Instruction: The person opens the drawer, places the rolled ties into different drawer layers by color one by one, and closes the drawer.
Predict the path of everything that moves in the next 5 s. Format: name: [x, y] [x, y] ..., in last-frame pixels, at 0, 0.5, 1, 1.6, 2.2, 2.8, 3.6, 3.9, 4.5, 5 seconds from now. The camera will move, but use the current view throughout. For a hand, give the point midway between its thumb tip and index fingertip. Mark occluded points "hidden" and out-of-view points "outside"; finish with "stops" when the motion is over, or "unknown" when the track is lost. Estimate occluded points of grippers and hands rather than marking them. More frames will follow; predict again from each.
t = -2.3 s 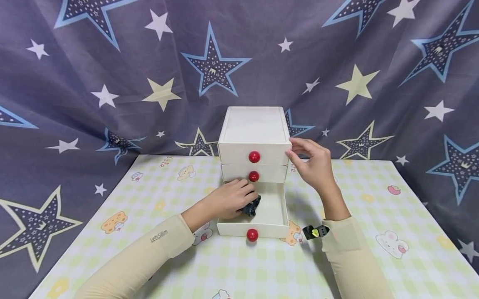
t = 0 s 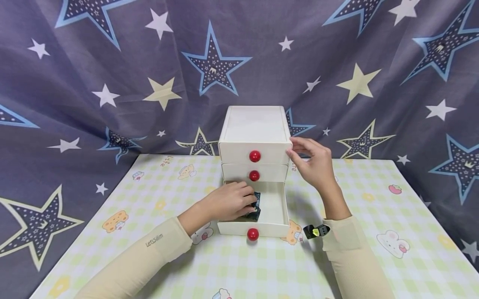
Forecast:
white drawer with red knob: [254, 216] [254, 216] [254, 216] [254, 216] [254, 217] [255, 217] [254, 212] [254, 210] [254, 206] [254, 205]
left hand: [250, 205] [249, 204] [253, 216] [259, 239] [254, 242] [252, 240] [251, 231] [251, 229] [249, 222] [249, 219]

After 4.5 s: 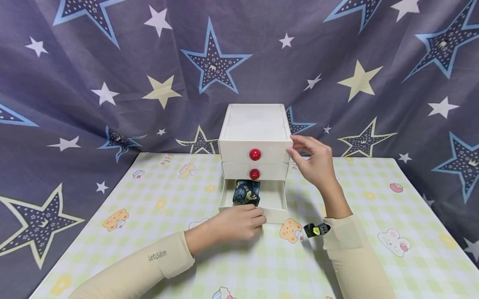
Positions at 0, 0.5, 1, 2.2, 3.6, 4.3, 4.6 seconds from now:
white drawer with red knob: [254, 205] [254, 203] [254, 201] [254, 195] [254, 189] stops
left hand: [249, 221] [249, 218] [249, 214] [250, 204] [250, 196] stops

